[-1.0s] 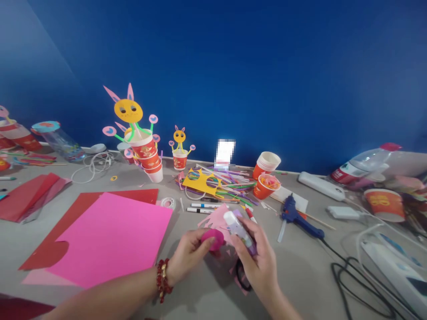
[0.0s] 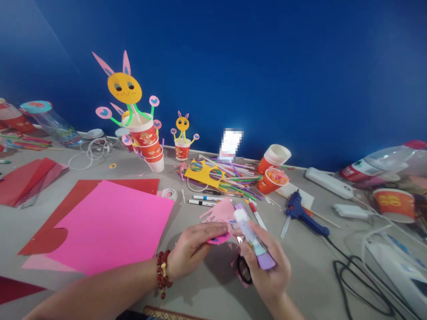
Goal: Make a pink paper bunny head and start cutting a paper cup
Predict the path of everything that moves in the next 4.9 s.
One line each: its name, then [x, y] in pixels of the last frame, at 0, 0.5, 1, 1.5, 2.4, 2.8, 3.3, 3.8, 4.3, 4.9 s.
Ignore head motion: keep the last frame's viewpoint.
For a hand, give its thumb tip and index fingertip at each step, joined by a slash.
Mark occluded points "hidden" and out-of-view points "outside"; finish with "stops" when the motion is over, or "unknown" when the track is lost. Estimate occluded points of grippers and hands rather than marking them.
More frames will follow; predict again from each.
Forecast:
purple and white glue stick: [253, 237] [249, 232] [246, 252] [251, 241] [245, 244] [236, 247] [236, 245] [237, 244] [233, 250] [236, 247]
left hand: [215, 240]/[230, 230] [213, 240]/[230, 235] [214, 244]/[230, 238] [216, 235]/[225, 235] [217, 231]/[222, 239] [217, 237]/[220, 247] [217, 236]/[219, 246] [219, 239]/[220, 248] stops
right hand: [242, 242]/[247, 226] [235, 242]/[240, 226] [236, 252]/[231, 248] [239, 251]/[237, 235] [236, 243]/[232, 229] [231, 246]/[226, 232] [229, 245]/[224, 232] [229, 243]/[226, 232] [228, 246]/[225, 232] [228, 246]/[222, 232]

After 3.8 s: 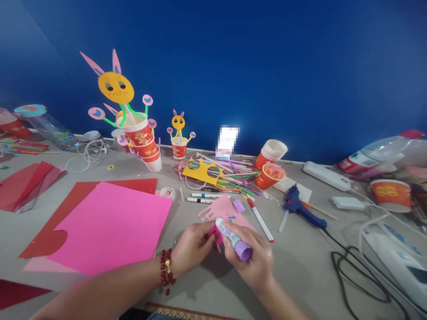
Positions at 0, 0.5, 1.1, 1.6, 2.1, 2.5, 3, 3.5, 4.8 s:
purple and white glue stick: [233, 239] [229, 245] [232, 242] [235, 238] [232, 242] [232, 244] [245, 240] [237, 242] [228, 245]
left hand: [217, 234]/[218, 244] [218, 234]/[217, 244] [218, 235]/[215, 244] [218, 232]/[218, 243] [218, 232]/[220, 241] [218, 231]/[223, 236] [216, 227]/[220, 236] [217, 230]/[221, 232] [219, 233]/[223, 237]
right hand: [226, 238]/[222, 227] [225, 241]/[221, 228] [224, 241]/[218, 227] [228, 237]/[223, 225] [227, 238]/[223, 225] [226, 239]/[223, 225] [239, 238]/[236, 226] [228, 237]/[226, 224] [226, 240]/[221, 226]

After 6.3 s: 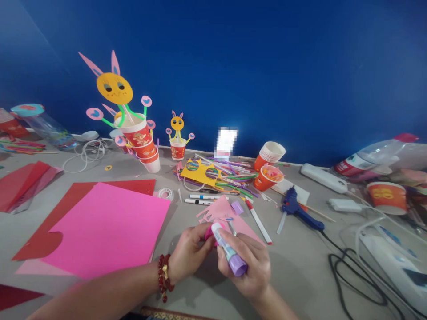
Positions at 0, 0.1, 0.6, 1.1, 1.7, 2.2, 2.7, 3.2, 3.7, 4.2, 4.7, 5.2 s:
pink paper bunny face: [211, 234] [214, 233] [213, 231] [213, 233] [214, 234] [209, 229] [208, 225] [215, 242] [215, 250] [219, 252] [219, 257] [212, 232]
purple and white glue stick: [228, 249] [238, 239] [238, 241] [235, 243] [236, 241] [267, 223] [245, 196] [240, 212] [255, 231] [246, 237] [241, 237] [294, 202]
purple glue stick cap: [237, 207] [237, 207] [237, 207] [237, 207] [237, 207] [237, 207] [236, 208] [223, 221] [219, 230] [218, 234] [220, 238] [270, 209]
left hand: [216, 235]/[220, 240] [216, 235]/[221, 239] [216, 232]/[223, 231] [215, 234]/[223, 234] [215, 236]/[219, 243] [212, 227]/[218, 230] [212, 226]/[216, 229] [216, 244]/[216, 244] [217, 252]/[213, 252] [218, 250]/[216, 252] [217, 255]/[218, 258] [216, 229]/[209, 232]
right hand: [226, 242]/[222, 228] [231, 237]/[228, 225] [228, 239]/[225, 227] [227, 240]/[224, 228] [227, 240]/[224, 229] [258, 218]/[258, 209] [238, 211]/[237, 196] [228, 225]/[237, 205] [259, 232]/[249, 221] [248, 235]/[240, 230] [240, 233]/[233, 231] [281, 209]/[279, 200]

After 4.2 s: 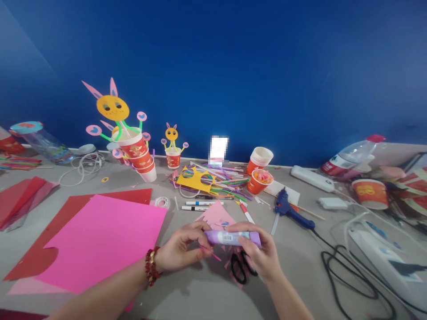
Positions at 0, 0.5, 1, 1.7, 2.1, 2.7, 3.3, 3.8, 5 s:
pink paper bunny face: [213, 254] [213, 259] [207, 236] [204, 240] [201, 270] [199, 301] [211, 247] [210, 238] [211, 245]
purple and white glue stick: [238, 238] [234, 238] [282, 203] [268, 205] stops
purple glue stick cap: [211, 237] [214, 241] [259, 210] stops
left hand: [212, 252]/[210, 255] [212, 257]/[213, 261] [210, 232]/[205, 236] [208, 240]/[206, 240] [199, 273]/[205, 269] [198, 298]/[205, 301] [205, 236]/[208, 245] [214, 238]/[203, 240] [214, 246]/[204, 248]
right hand: [239, 235]/[232, 232] [232, 235]/[226, 233] [269, 209]/[268, 202] [270, 216]/[286, 202] [207, 252]/[204, 247] [205, 280]/[205, 275] [217, 248]/[224, 248] [234, 217]/[237, 220] [226, 225]/[224, 225]

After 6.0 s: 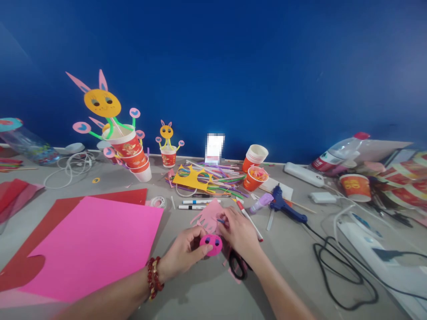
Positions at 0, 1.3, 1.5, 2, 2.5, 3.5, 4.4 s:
left hand: [214, 245]/[204, 247] [214, 239]/[205, 242] [213, 238]/[204, 241] stops
right hand: [222, 222]/[220, 220] [217, 223]/[221, 229] [216, 223]/[221, 231] [216, 223]/[221, 234] [215, 224]/[221, 235] [216, 224]/[220, 235] [212, 227]/[217, 233]

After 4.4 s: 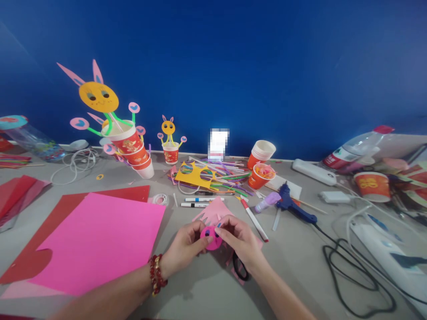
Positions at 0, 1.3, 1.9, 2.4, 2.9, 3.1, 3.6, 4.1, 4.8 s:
pink paper bunny face: [211, 237] [208, 233] [205, 231] [209, 235] [215, 250] [216, 249] [217, 248] [216, 248] [213, 242]
small pink and blue paper ear: [218, 225] [214, 218] [212, 216] [215, 221] [225, 237] [225, 236] [226, 237] [223, 234] [221, 228]
small pink and blue paper ear: hidden hidden [221, 221] [222, 221] [216, 231] [215, 232] [214, 231] [214, 231] [210, 227]
left hand: [216, 235]/[205, 240] [210, 230]/[202, 235] [208, 229]/[202, 234] [210, 234]/[203, 237] [217, 249]/[208, 249] [218, 248]/[208, 249] [220, 248]/[209, 249] [220, 246]/[208, 248] [217, 240]/[207, 244]
right hand: [215, 227]/[219, 233] [232, 213]/[235, 219] [224, 219]/[224, 223] [223, 219]/[225, 222] [218, 226]/[222, 230] [218, 228]/[221, 232] [218, 230]/[223, 234] [218, 230]/[223, 234] [225, 225]/[220, 228]

